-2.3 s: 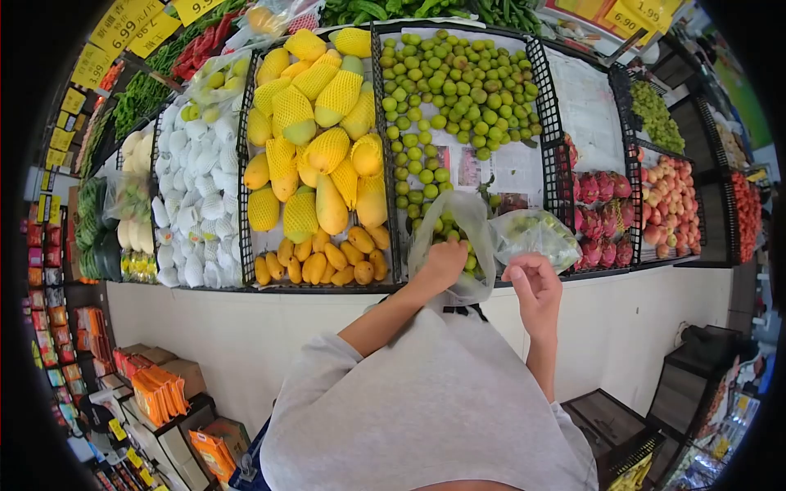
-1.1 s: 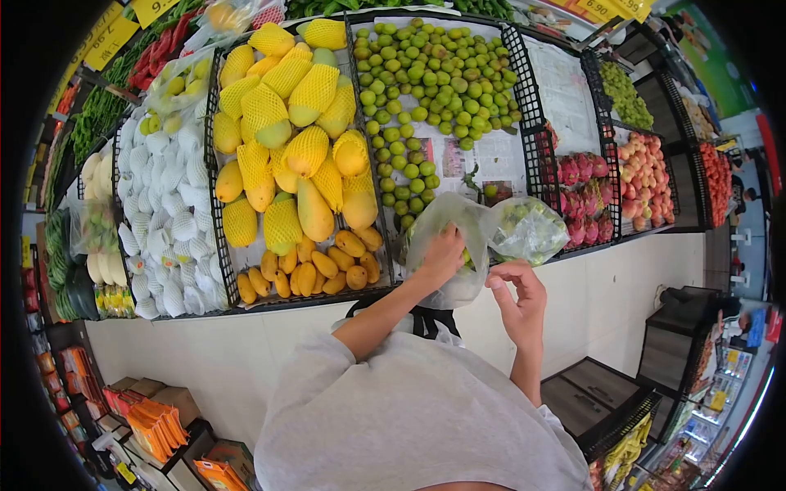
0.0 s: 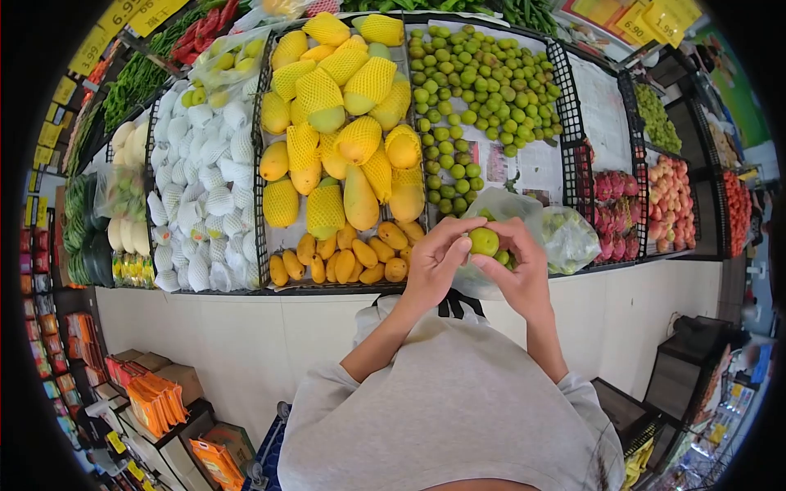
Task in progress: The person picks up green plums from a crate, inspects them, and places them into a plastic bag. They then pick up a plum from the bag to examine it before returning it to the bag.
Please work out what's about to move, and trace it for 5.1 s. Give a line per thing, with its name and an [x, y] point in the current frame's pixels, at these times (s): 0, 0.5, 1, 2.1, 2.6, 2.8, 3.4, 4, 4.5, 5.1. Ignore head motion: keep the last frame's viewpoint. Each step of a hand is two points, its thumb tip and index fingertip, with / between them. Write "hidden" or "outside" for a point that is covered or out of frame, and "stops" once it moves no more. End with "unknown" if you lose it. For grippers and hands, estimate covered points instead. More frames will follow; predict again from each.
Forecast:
green plum: [483, 242] [533, 253] [596, 245] [616, 237] [512, 128] [464, 105] hidden hidden hidden hidden
left hand: [469, 241]/[479, 222] [529, 245]/[531, 256] [590, 263]/[609, 231] [613, 238]/[609, 230] [518, 134]/[501, 122] [464, 106]/[458, 110] [492, 202]/[496, 200] [502, 260]/[506, 250] [480, 254]/[486, 241] [519, 248]/[518, 234]
right hand: [471, 261]/[483, 230] [524, 267]/[539, 238] [592, 264]/[594, 236] [615, 246]/[628, 225] [616, 234]/[625, 224] [609, 245]/[615, 238] [567, 227]/[570, 224] [577, 268]/[577, 269] [580, 276]/[580, 276] [614, 253]/[615, 252]

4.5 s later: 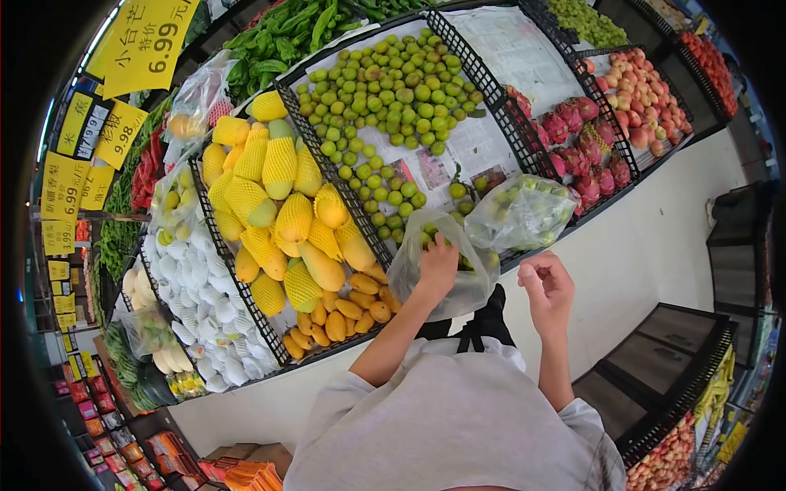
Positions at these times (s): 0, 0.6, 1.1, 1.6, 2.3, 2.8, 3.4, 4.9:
green plum: hidden [458, 253] [542, 234] [583, 222] [478, 284] [410, 307] [402, 293] hidden
left hand: [445, 268]/[446, 252] [463, 256]/[457, 241] [540, 230]/[539, 222] [579, 230]/[581, 207] [454, 275]/[485, 263] [418, 324]/[392, 296] [411, 306]/[402, 284] [448, 258]/[442, 255]
right hand: [522, 269]/[524, 268] [555, 224]/[558, 221] [569, 232]/[564, 221] [583, 237]/[580, 211] [481, 305]/[484, 271] [424, 309]/[407, 298] [409, 305]/[410, 280] [572, 219]/[569, 205]

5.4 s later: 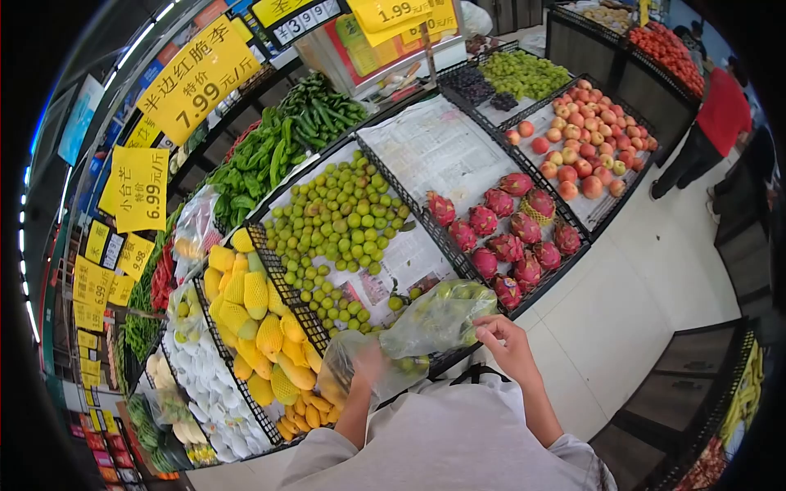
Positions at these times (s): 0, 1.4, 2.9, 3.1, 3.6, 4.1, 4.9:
green plum: hidden [344, 411] [333, 427] [323, 409] [320, 284] hidden hidden
left hand: [387, 359]/[376, 344] [348, 411]/[352, 399] [323, 415]/[347, 422] [305, 398]/[337, 408] [309, 281]/[328, 278] [263, 350]/[279, 356] [411, 372]/[408, 356]
right hand: [481, 332]/[483, 337] [348, 426]/[352, 412] [324, 435]/[329, 420] [319, 424]/[324, 409] [367, 408]/[368, 401] [377, 405]/[379, 400] [439, 363]/[441, 354]

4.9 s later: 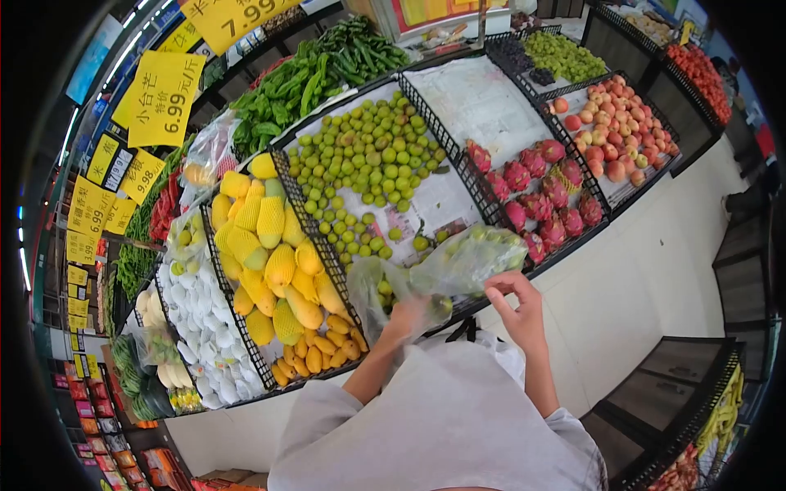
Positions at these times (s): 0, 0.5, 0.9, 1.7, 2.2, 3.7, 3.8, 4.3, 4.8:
green plum: hidden hidden [358, 301] [312, 368] [316, 373] [428, 380] [401, 369] [337, 279] [345, 216]
left hand: [431, 316]/[428, 299] [421, 307]/[415, 290] [350, 302]/[356, 291] [298, 360]/[319, 359] [305, 364]/[331, 363] [426, 383]/[443, 372] [399, 369]/[415, 357] [325, 270]/[338, 271] [338, 211]/[351, 214]
right hand: [489, 292]/[492, 283] [467, 280]/[468, 272] [402, 301]/[401, 288] [317, 382]/[299, 359] [312, 387]/[302, 367] [456, 406]/[464, 393] [450, 399]/[459, 386] [465, 388]/[475, 386] [472, 426]/[473, 424]

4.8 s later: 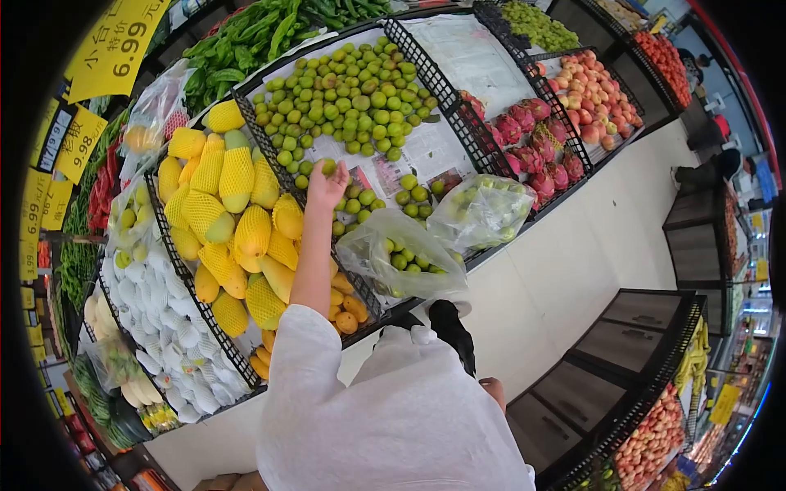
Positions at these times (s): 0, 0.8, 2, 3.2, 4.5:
left hand: [322, 161]/[334, 164] [364, 377]/[364, 385] [367, 383]/[373, 372] [363, 377]/[361, 375] [402, 271]/[404, 259]
right hand: [478, 385]/[479, 382] [471, 373]/[473, 371] [466, 354]/[468, 350] [448, 336]/[452, 329] [447, 337]/[452, 334]

